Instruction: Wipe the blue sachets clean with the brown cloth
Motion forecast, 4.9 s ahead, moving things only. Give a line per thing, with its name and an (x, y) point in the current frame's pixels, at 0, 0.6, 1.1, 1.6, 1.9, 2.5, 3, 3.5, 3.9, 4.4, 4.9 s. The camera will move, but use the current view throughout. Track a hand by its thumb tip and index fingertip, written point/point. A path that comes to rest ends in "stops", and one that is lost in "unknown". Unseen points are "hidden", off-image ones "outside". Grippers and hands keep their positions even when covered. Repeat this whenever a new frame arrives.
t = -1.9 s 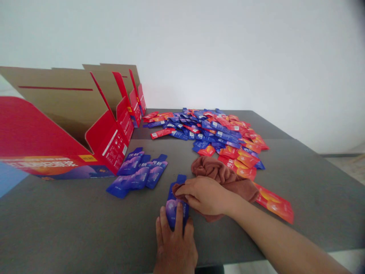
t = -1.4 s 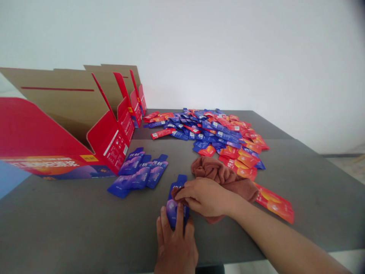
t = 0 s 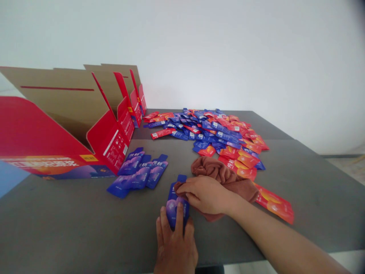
right hand: (186, 196)/(178, 196) (186, 200)/(178, 202) (187, 200)/(179, 202) (186, 200)/(179, 202) (186, 200)/(179, 202) (186, 200)/(179, 202) (186, 200)/(179, 202) (186, 201)/(179, 203) (186, 201)/(179, 202) (186, 201)/(179, 203) (186, 197)/(178, 198)

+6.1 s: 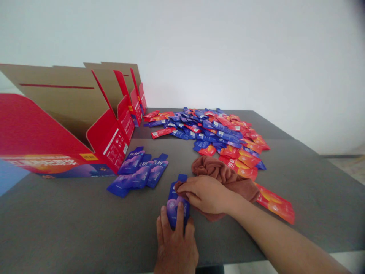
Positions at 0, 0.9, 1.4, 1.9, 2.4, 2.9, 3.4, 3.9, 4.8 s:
right hand: (187, 195)/(179, 195) (186, 198)/(179, 199) (186, 196)/(178, 196) (186, 196)/(179, 197) (187, 200)/(178, 203) (186, 198)/(179, 199) (186, 198)/(179, 198) (186, 201)/(178, 203) (188, 203)/(178, 205)

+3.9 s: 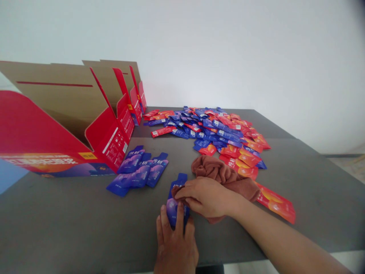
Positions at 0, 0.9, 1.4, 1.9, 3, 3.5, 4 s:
right hand: (186, 200)/(178, 202) (187, 202)/(178, 204) (186, 196)/(179, 195) (186, 196)/(178, 196) (186, 195)/(178, 194) (186, 201)/(178, 202) (186, 195)/(179, 193)

